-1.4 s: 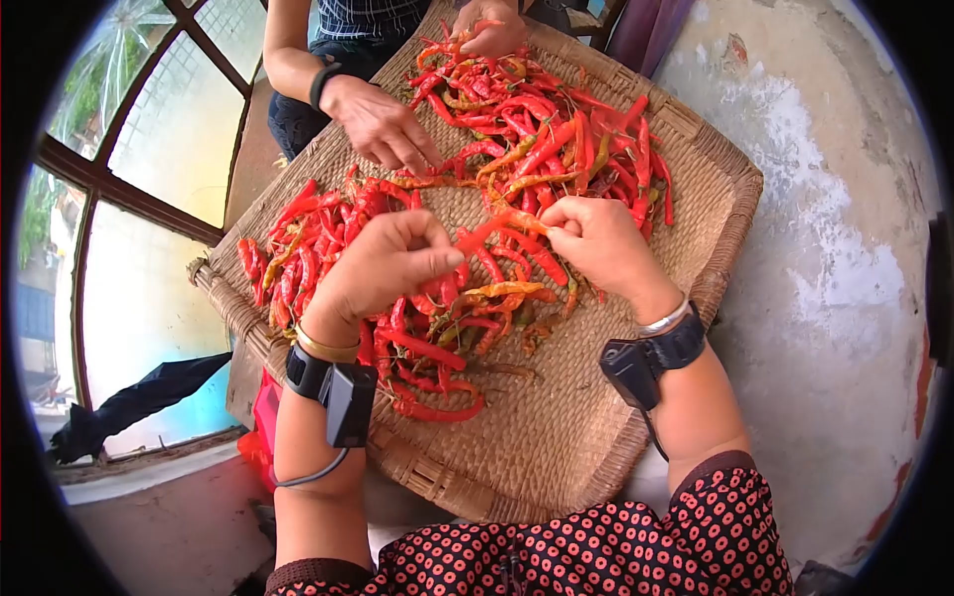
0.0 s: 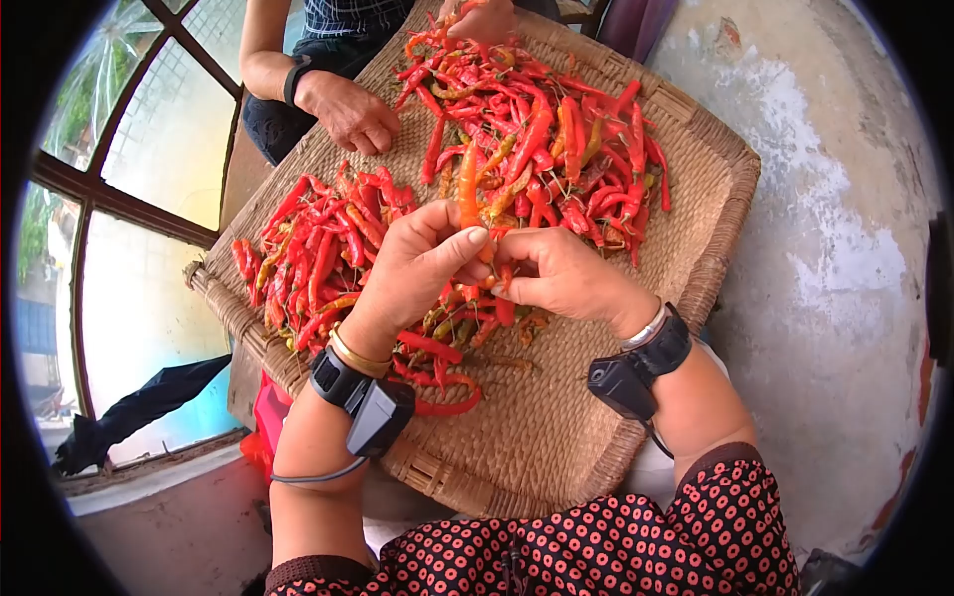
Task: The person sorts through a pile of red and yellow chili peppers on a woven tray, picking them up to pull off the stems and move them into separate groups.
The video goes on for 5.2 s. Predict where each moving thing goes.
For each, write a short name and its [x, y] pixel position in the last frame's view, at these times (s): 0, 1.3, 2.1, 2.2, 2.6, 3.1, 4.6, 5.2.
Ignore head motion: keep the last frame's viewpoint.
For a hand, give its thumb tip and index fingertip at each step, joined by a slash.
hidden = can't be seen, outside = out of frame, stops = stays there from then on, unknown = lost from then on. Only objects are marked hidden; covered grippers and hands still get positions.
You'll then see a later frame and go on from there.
long orange chili pepper: [468, 189] [427, 142] hidden hidden hidden hidden hidden hidden
red chili pepper: hidden hidden [452, 201] [440, 182] [444, 149] stops
yellow chili pepper: [506, 276] [506, 276] [516, 251] [522, 256] [522, 254] [398, 134] [387, 159] [387, 159]
red chili pepper: hidden hidden hidden hidden hidden hidden [482, 250] [474, 211]
left hand: [478, 227]/[483, 234] [433, 182]/[443, 183] [423, 234]/[430, 222] [422, 217]/[427, 203] [503, 264]/[499, 278] [415, 185]/[406, 160] [464, 299]/[471, 213] [452, 238]/[463, 248]
right hand: [508, 286]/[490, 271] [526, 253]/[522, 233] [551, 234]/[546, 233] [555, 240]/[549, 242] [550, 234]/[541, 235] [548, 253]/[557, 240] [500, 225]/[488, 206] [539, 180]/[523, 190]

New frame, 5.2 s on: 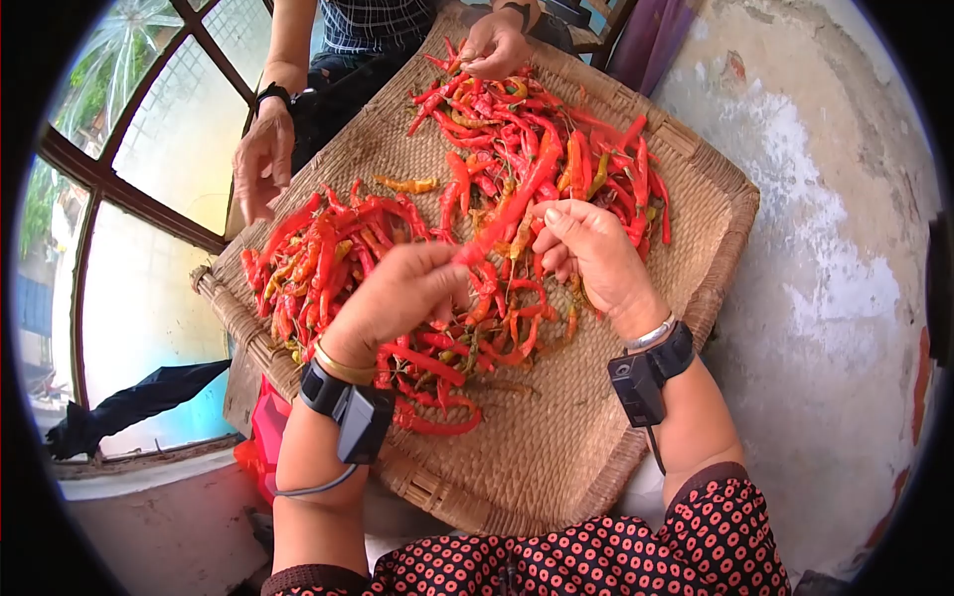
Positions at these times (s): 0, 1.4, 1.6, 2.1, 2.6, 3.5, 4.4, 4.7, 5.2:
red chili pepper: hidden hidden hidden [492, 288] [499, 251] [406, 150] [406, 150] [406, 150] hidden
red chili pepper: hidden hidden hidden hidden hidden hidden [469, 246] [421, 163] [419, 167]
left hand: [464, 265]/[473, 275] [438, 240]/[432, 188] [462, 282]/[472, 242] [479, 300]/[483, 275] [477, 281]/[479, 276] [469, 282]/[468, 267] [465, 254]/[471, 248] [450, 231]/[455, 209] [486, 289]/[478, 289]
right hand: [549, 214]/[532, 222] [498, 308]/[520, 298] [502, 306]/[518, 295] [511, 285]/[524, 285] [560, 222]/[555, 243] [517, 291]/[526, 277] [527, 300]/[528, 295] [514, 279]/[511, 286] [512, 263]/[501, 251]

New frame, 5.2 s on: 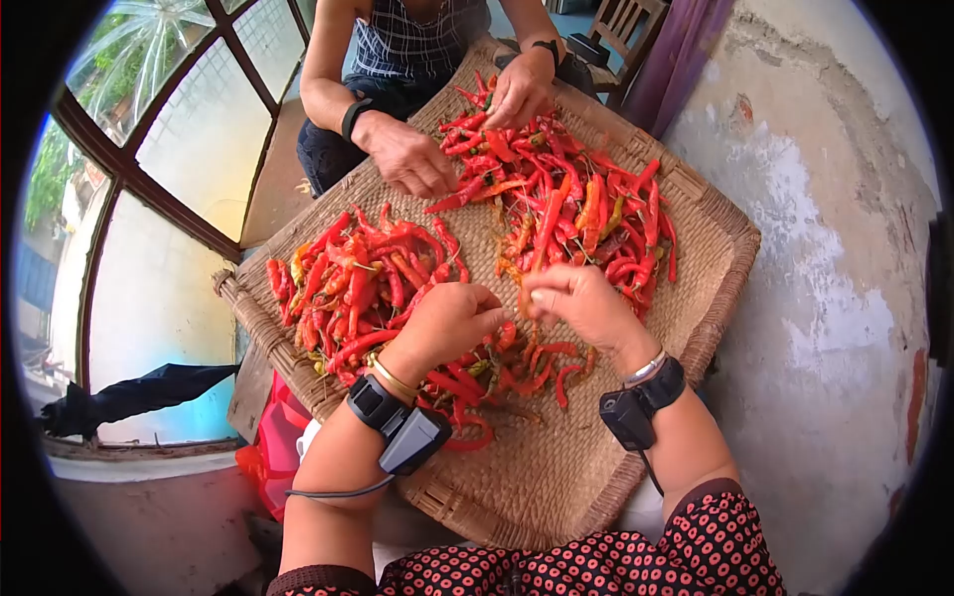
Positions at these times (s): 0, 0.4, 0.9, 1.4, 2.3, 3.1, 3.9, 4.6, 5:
small yellow-orange chili pepper: hidden hidden hidden [490, 264] [465, 234] stops
orange-red chili pepper: hidden hidden hidden hidden [535, 308] [535, 300] [461, 197] hidden hidden
short orange chili pepper: hidden hidden hidden hidden hidden hidden [483, 301] [488, 238] [483, 204]
wrinkled orange chili pepper: hidden hidden hidden hidden hidden [517, 370] [517, 370] [517, 370] [540, 324]
left hand: [508, 316]/[500, 316] [508, 339]/[494, 329] [513, 324]/[501, 300] [507, 288]/[508, 289] [536, 327]/[530, 341] [533, 320]/[532, 325] [513, 356]/[499, 341] [476, 256]/[468, 235] [538, 361]/[529, 345]
right hand: [535, 294]/[524, 282] [534, 320]/[531, 301] [520, 320]/[513, 286] [539, 313]/[523, 291] [544, 293]/[543, 302] [543, 286]/[538, 297] [532, 337]/[547, 334] [532, 340]/[543, 329] [555, 309]/[558, 319]

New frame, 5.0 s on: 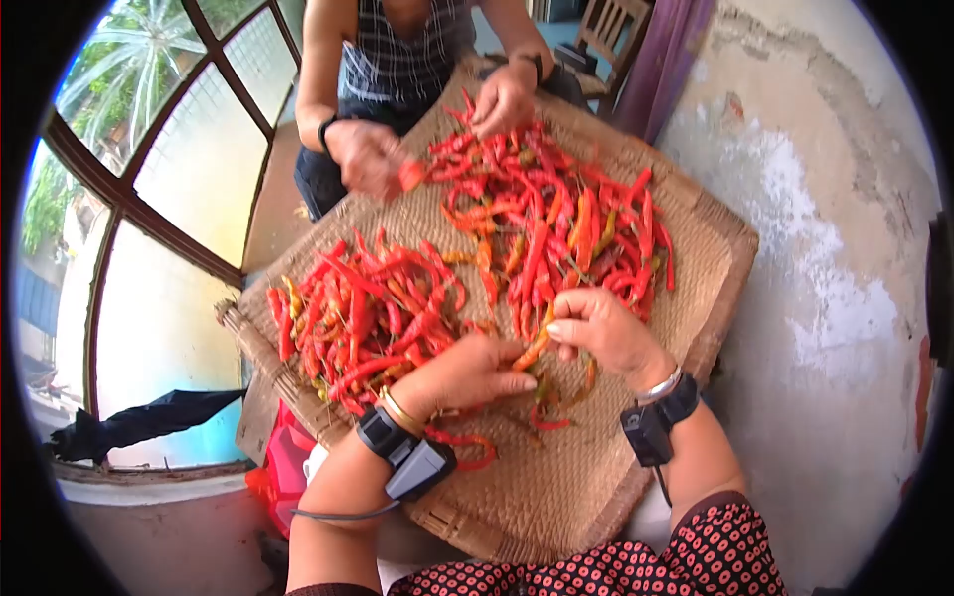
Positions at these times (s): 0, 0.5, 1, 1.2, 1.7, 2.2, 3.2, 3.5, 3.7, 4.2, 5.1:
wrinkled orange chili pepper: [535, 346] [539, 322] [486, 271] stops
small red chili pepper: hidden hidden hidden hidden hidden [501, 331] [516, 325] [459, 235] [444, 239] stops
left hand: [535, 382]/[526, 366] [536, 363]/[524, 374] [496, 307]/[492, 287] [536, 394]/[534, 381] [493, 358]/[485, 338] [490, 380]/[493, 361] [482, 345]/[480, 343] [457, 287]/[445, 278] [480, 336]/[479, 316] [508, 356]/[516, 319] [496, 372]/[499, 347]
right hand: [548, 330]/[552, 340] [533, 345]/[524, 333] [533, 346]/[539, 349] [534, 345]/[537, 350] [520, 342]/[512, 315] [518, 335]/[502, 316] [546, 315]/[543, 302] [527, 350]/[518, 332] [526, 373]/[525, 358] [520, 359]/[509, 346] [544, 307]/[564, 303]

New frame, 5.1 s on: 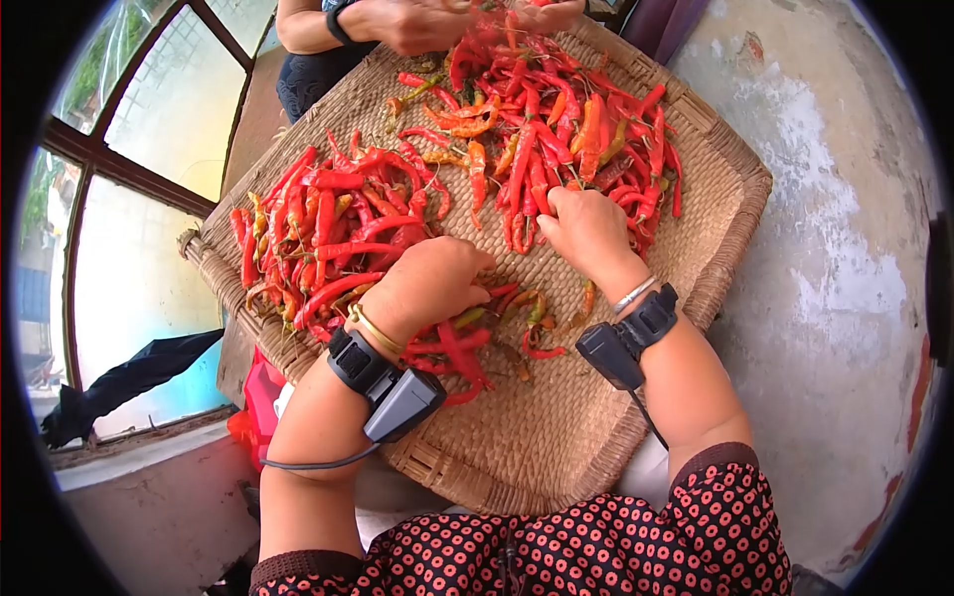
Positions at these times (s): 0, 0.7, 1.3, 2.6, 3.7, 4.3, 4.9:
yellow-green chili pepper: hidden [517, 305] [521, 282] [439, 132] stops
olive-green chili pepper: hidden hidden hidden hidden [468, 225] [443, 170] [443, 170]
red chili pepper: hidden hidden hidden hidden [482, 267] [482, 267] [503, 235]
left hand: [484, 291]/[489, 262] [514, 265]/[516, 250] [505, 254]/[500, 238] [476, 297]/[476, 270] [451, 176]/[455, 180] [472, 232]/[470, 212] [487, 270]/[469, 259]
right hand: [541, 218]/[564, 215] [540, 256]/[547, 267] [550, 278]/[553, 268] [528, 269]/[530, 249] [570, 185]/[571, 205] [571, 181]/[571, 195] [520, 252]/[527, 251]

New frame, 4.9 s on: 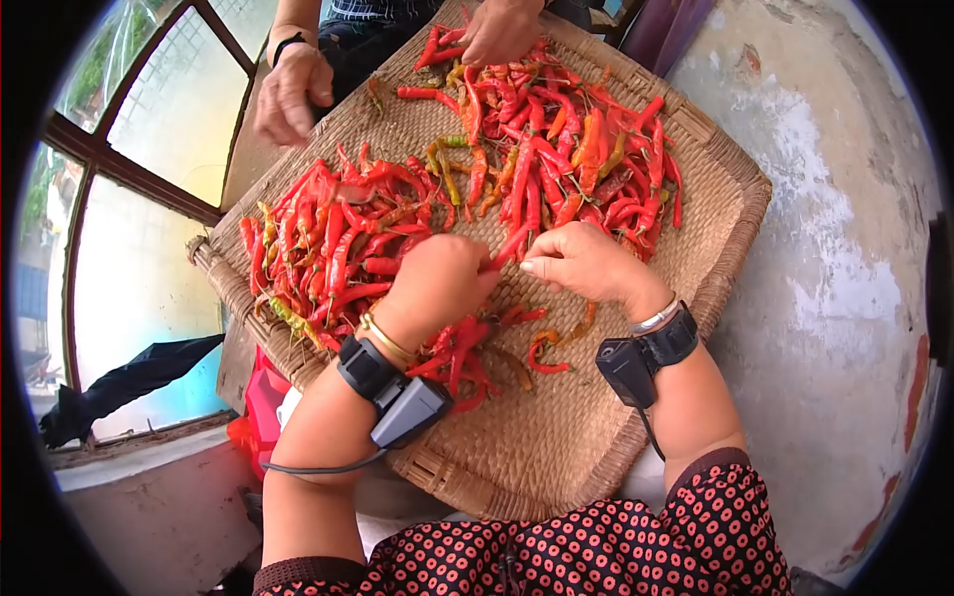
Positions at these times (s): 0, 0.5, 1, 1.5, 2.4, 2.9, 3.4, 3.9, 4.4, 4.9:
red chili pepper: [510, 247] [557, 242] hidden hidden hidden hidden hidden hidden hidden hidden
small curved red chili pepper: [544, 365] [544, 365] [543, 324] [541, 278] [535, 276] hidden hidden hidden hidden hidden
long red chili pepper: hidden hidden hidden hidden hidden hidden [527, 274] [470, 148] [442, 154] [442, 154]
handful of red chili peppers: hidden hidden hidden hidden hidden hidden hidden hidden [378, 193] [394, 206]
left hand: [493, 281]/[475, 270] [497, 294]/[485, 283] [510, 399]/[514, 391] [511, 341]/[524, 309] [531, 292]/[522, 284] [507, 260]/[502, 239] [532, 278]/[521, 270] [456, 187]/[453, 167] [423, 239]/[408, 203] [422, 260]/[432, 233]
right hand: [525, 264]/[532, 263] [569, 209]/[564, 212] [545, 376]/[549, 369] [558, 278]/[562, 259] [549, 260]/[552, 250] [540, 267]/[530, 229] [528, 259]/[525, 260] [545, 240]/[541, 220] [522, 252]/[522, 221] [520, 254]/[515, 230]

